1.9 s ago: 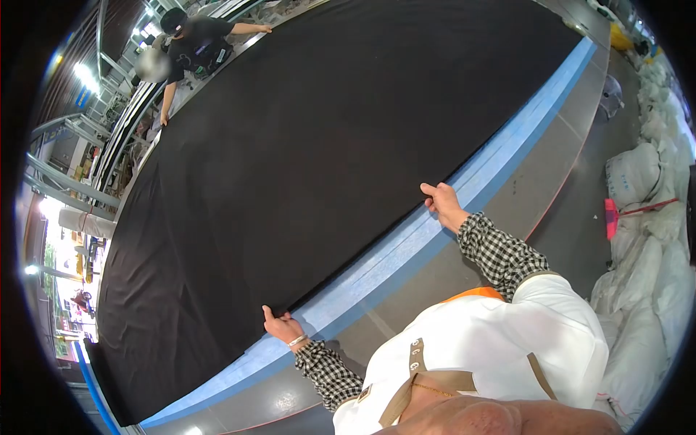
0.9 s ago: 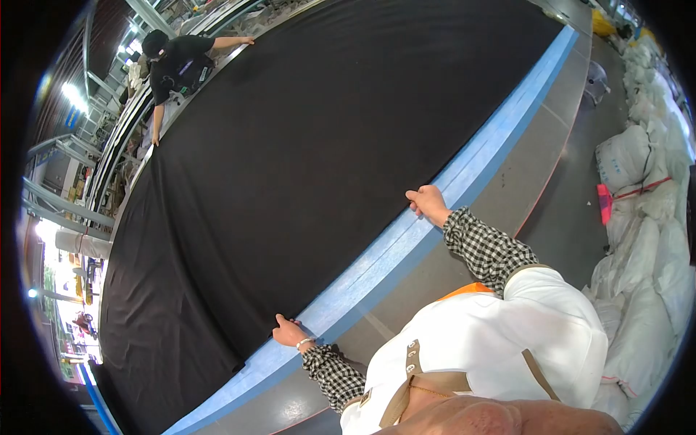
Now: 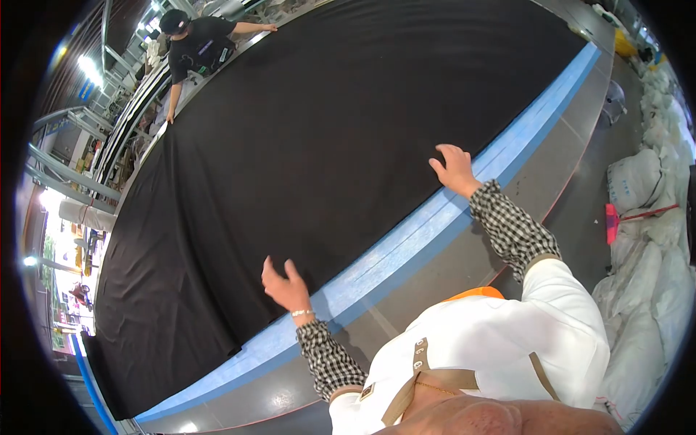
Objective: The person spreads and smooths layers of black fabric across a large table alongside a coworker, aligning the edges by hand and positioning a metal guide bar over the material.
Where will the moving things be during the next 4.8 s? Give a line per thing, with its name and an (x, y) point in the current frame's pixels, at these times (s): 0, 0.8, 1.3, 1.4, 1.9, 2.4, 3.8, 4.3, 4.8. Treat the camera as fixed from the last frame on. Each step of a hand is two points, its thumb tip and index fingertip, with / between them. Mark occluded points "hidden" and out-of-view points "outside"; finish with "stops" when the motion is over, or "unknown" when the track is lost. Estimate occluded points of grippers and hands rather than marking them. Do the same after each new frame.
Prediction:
left hand: (288, 263)/(268, 258) (301, 279)/(281, 271) stops
right hand: (433, 160)/(438, 148) (441, 178)/(446, 156) (443, 178)/(445, 159) (442, 179)/(442, 162) stops

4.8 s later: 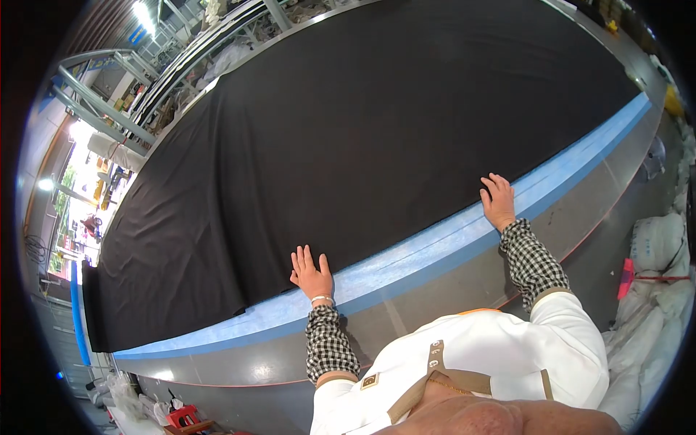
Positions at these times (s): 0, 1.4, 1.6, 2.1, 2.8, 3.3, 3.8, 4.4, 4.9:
left hand: (322, 257)/(306, 247) (322, 256)/(308, 246) (322, 257)/(308, 247) (391, 203)/(378, 189) (519, 183)/(512, 157) (430, 349)/(432, 351) (348, 418)/(352, 415) outside outside
right hand: (484, 191)/(485, 179) (486, 191)/(487, 180) (486, 191)/(488, 181) (527, 150)/(532, 143) (555, 120)/(568, 117) (490, 204)/(489, 184) (304, 348)/(303, 342) (193, 364)/(197, 363) (161, 362)/(164, 363)

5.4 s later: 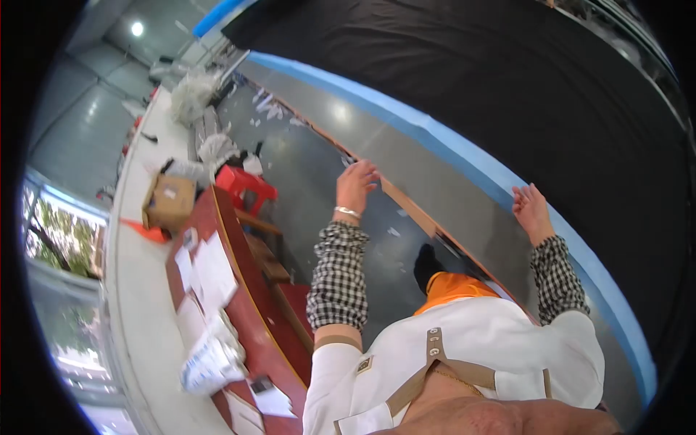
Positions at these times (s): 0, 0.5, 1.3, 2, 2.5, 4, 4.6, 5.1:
black fabric sheet: (533, 92) (533, 92) outside (448, 5) outside outside outside outside
left hand: (363, 163)/(369, 161) (381, 88)/(387, 95) (404, 27)/(402, 33) (409, 24)/(406, 31) outside outside/(379, 5) (396, 6)/(399, 10) (385, 0)/(384, 7)
right hand: (530, 185)/(521, 188) (550, 156)/(538, 157) (473, 30)/(477, 28) (478, 44)/(478, 42) (517, 6)/(526, 20) (552, 46)/(551, 52) (578, 63)/(576, 68) (573, 60)/(572, 65)

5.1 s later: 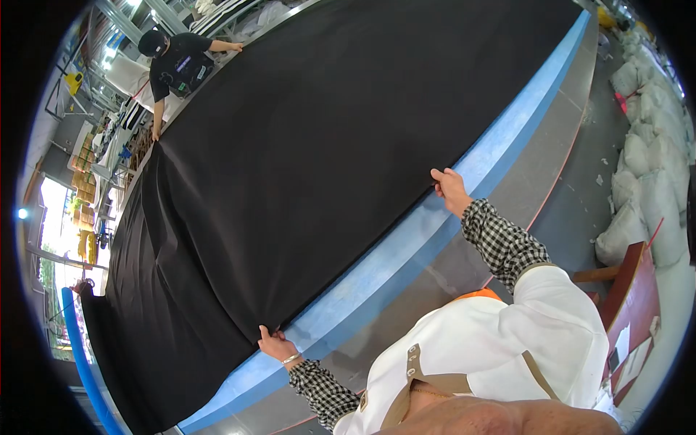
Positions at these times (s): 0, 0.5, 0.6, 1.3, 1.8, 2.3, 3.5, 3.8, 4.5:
left hand: (257, 326)/(268, 331) (267, 324)/(276, 328) (270, 323)/(279, 330) (271, 329)/(279, 337) (264, 341)/(262, 345) (293, 277)/(277, 268) (278, 295)/(268, 291) stops
right hand: (431, 170)/(440, 178) (430, 178)/(435, 184) (431, 179)/(435, 185) (432, 185)/(437, 180) (439, 198)/(427, 189) (439, 199)/(428, 190) (434, 200)/(429, 190) stops

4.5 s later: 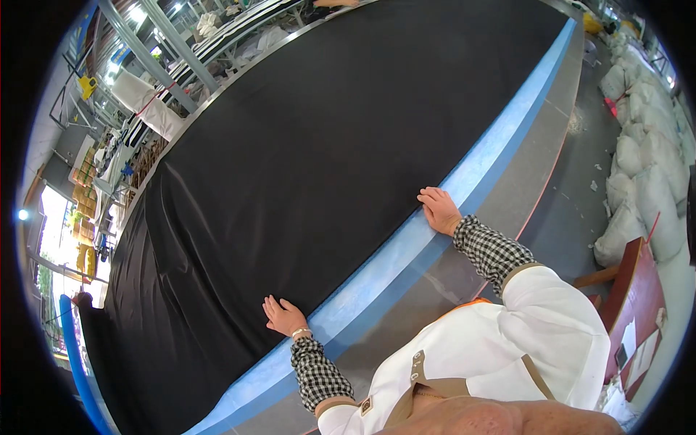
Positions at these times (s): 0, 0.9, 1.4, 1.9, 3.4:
left hand: (281, 300)/(270, 296) (368, 411)/(364, 416) outside unknown
right hand: (426, 206)/(420, 197) (425, 196)/(416, 190) (325, 340)/(308, 334) (257, 418)/(252, 417) (250, 423)/(248, 418)

